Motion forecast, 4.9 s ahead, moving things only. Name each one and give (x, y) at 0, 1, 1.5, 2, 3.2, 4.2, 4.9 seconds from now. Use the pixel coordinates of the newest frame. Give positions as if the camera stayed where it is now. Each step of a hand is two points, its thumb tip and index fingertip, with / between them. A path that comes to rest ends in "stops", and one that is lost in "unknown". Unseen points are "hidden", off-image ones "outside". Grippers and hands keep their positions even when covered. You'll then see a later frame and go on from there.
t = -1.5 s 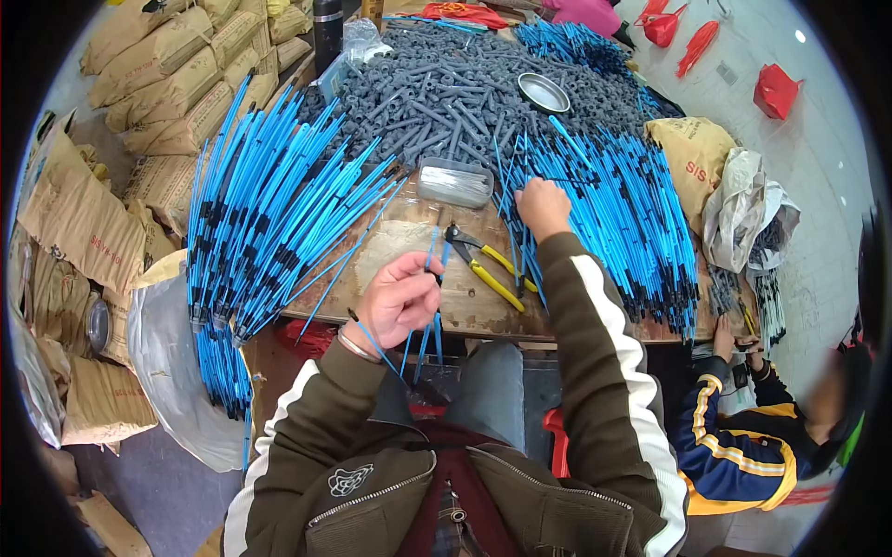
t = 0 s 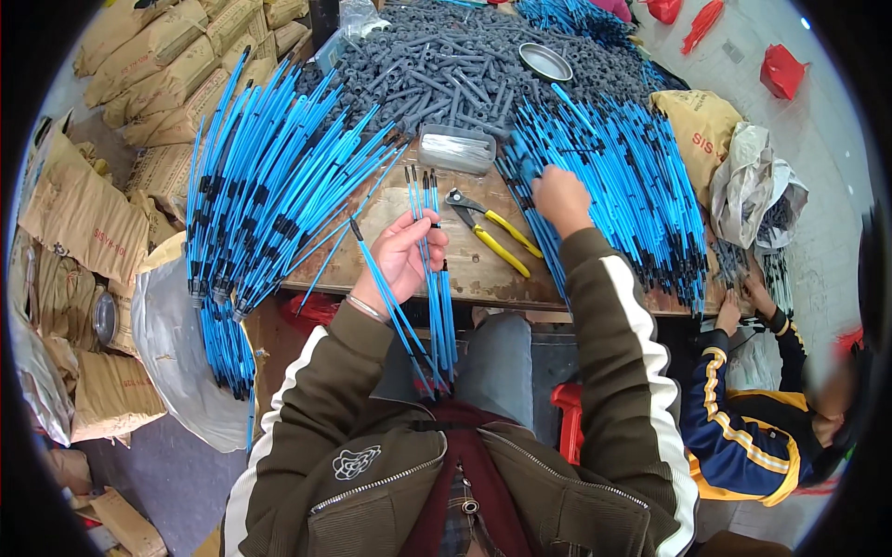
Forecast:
left hand: (422, 220)/(433, 216) (435, 210)/(439, 203) (439, 229)/(447, 218) (415, 218)/(428, 217) (432, 224)/(440, 219) (439, 233)/(452, 225) (424, 216)/(440, 215)
right hand: (539, 179)/(548, 183) (497, 235)/(505, 234) (535, 210)/(538, 210) (585, 193)/(588, 180) (565, 193)/(576, 197) (532, 191)/(530, 187) (561, 219)/(539, 216)

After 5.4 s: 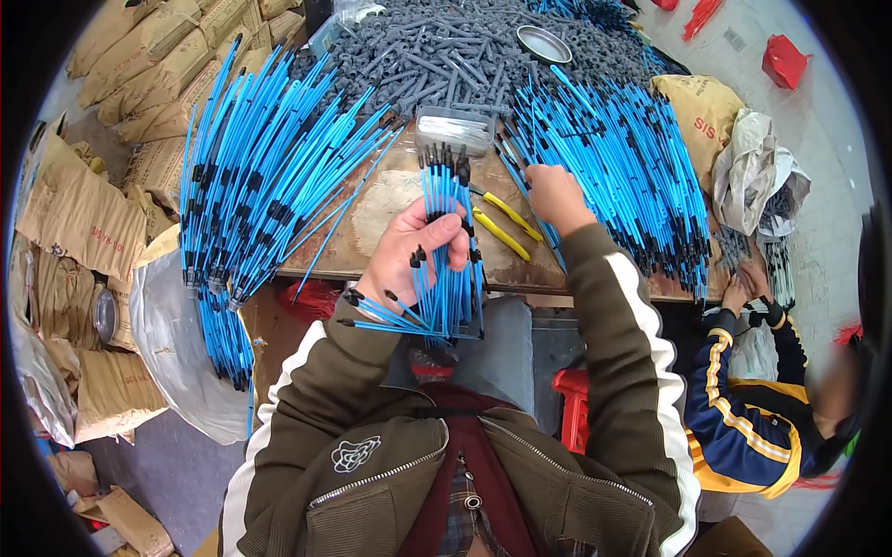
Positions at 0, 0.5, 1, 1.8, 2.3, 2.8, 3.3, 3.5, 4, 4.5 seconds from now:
bundle of blue umbrella ribs with black tips: (447, 251) (445, 256) (445, 259) (459, 254) (442, 324) (436, 281) stops
thin metal wire: hidden hidden hidden hidden hidden hidden hidden (459, 122) (477, 236) (477, 234)
left hand: (449, 220)/(458, 215) (452, 223)/(461, 211) (437, 214)/(451, 216) (474, 256)/(483, 242) (453, 320)/(461, 312) (451, 282)/(461, 271) (452, 290)/(463, 276) (457, 280)/(468, 269) stops
right hand: (531, 178)/(529, 174) (538, 193)/(540, 184) (533, 261)/(515, 228) (545, 215)/(550, 182) (447, 269)/(440, 234) (490, 163)/(493, 158) (453, 124)/(457, 126) (472, 118)/(472, 120) (500, 242)/(490, 228) (504, 242)/(491, 226)

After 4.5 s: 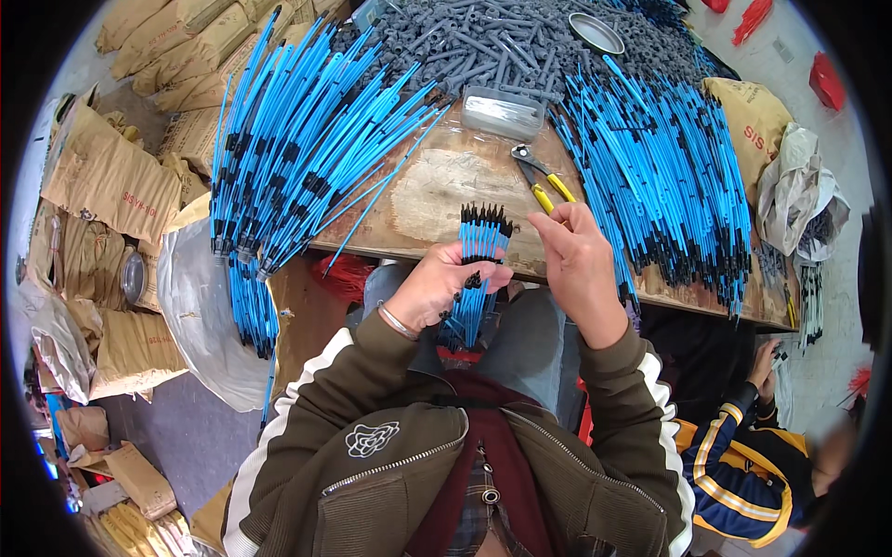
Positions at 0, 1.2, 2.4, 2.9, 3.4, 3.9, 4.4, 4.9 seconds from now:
thin metal wire: (521, 223) (520, 220) (511, 218) (502, 217) (494, 215) stops
right hand: (549, 234)/(537, 215) (552, 234)/(536, 215) (530, 228)/(522, 216) (523, 222)/(513, 211) (522, 230)/(501, 209) stops

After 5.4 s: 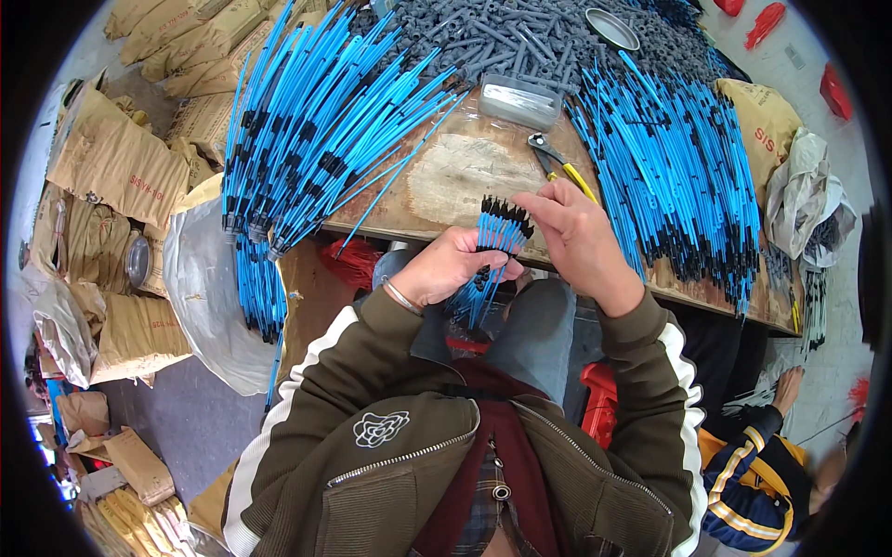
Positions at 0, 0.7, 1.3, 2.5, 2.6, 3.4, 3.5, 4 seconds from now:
bundle of blue umbrella ribs with black tips: (493, 256) (492, 254) (488, 265) (492, 277) (491, 276) (487, 271) stops
thin metal wire: (509, 203) (503, 205) (497, 261) (499, 277) (498, 276) (486, 266) stops
thin metal wire: hidden hidden hidden (514, 103) (512, 103) (560, 249) (558, 247) (554, 243)
left hand: (505, 256)/(518, 250) (505, 260)/(516, 250) (498, 283)/(515, 270) (508, 288)/(524, 274) (507, 288)/(523, 274) (502, 280)/(519, 269) unknown
right hand: (539, 215)/(523, 199) (527, 209)/(528, 145) (518, 96)/(520, 98) (525, 99)/(528, 100) (524, 100)/(528, 102) (581, 262)/(579, 248) stops

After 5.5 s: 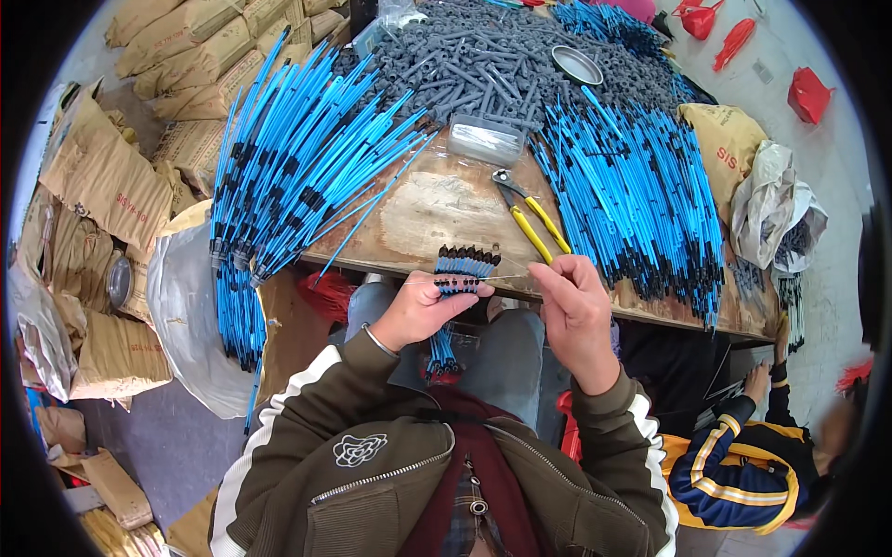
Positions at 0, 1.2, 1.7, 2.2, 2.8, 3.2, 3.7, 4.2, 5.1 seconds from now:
thin metal wire: (467, 288) (468, 284) (471, 287) (468, 287) (466, 289) (455, 286) stops
thin metal wire: (505, 277) (502, 267) (508, 275) (515, 255) (503, 257) (492, 254) (487, 258) (481, 260) (480, 258)
right hand: (545, 284)/(534, 267) (545, 276)/(537, 259) (551, 278)/(535, 258) (536, 267)/(527, 252) (523, 270)/(518, 256) (514, 262)/(508, 249) (500, 271)/(494, 249) (502, 275)/(497, 253) (497, 280)/(496, 252)

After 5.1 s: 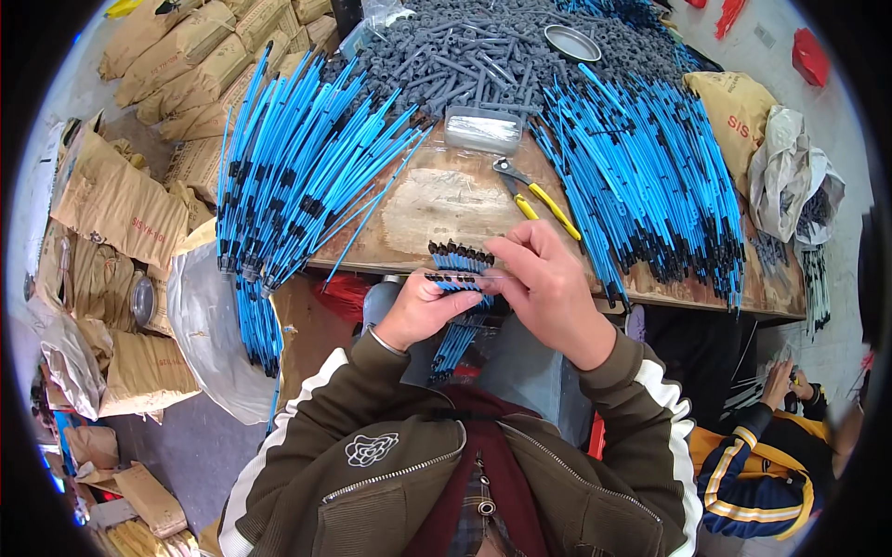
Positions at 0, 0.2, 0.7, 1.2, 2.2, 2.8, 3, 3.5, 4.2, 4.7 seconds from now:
bundle of blue umbrella ribs with black tips: (457, 288) (468, 288) (431, 261) (463, 287) (444, 278) (438, 278) (438, 278) (441, 284) (446, 287) (450, 290)
thin metal wire: (454, 278) (465, 280) hidden hidden (440, 270) (433, 269) (433, 268) (442, 275) (443, 275) (437, 280)
thin metal wire: (478, 252) (490, 254) hidden hidden (457, 241) (451, 240) (448, 240) (449, 246) stops
left hand: (476, 301)/(485, 285) (485, 298)/(496, 283) (448, 274)/(455, 262) (468, 295)/(478, 284) (460, 292)/(472, 281) (454, 292)/(466, 281) (455, 290)/(467, 280) (459, 295)/(473, 284) (468, 296)/(479, 283) (470, 298)/(479, 283)
right hand: (498, 274)/(493, 246) (511, 275)/(505, 248) (480, 266)/(488, 252) (494, 270)/(482, 247) (495, 258)/(468, 232) (484, 255)/(460, 233) (482, 253)/(458, 233) (475, 268)/(460, 241) stops

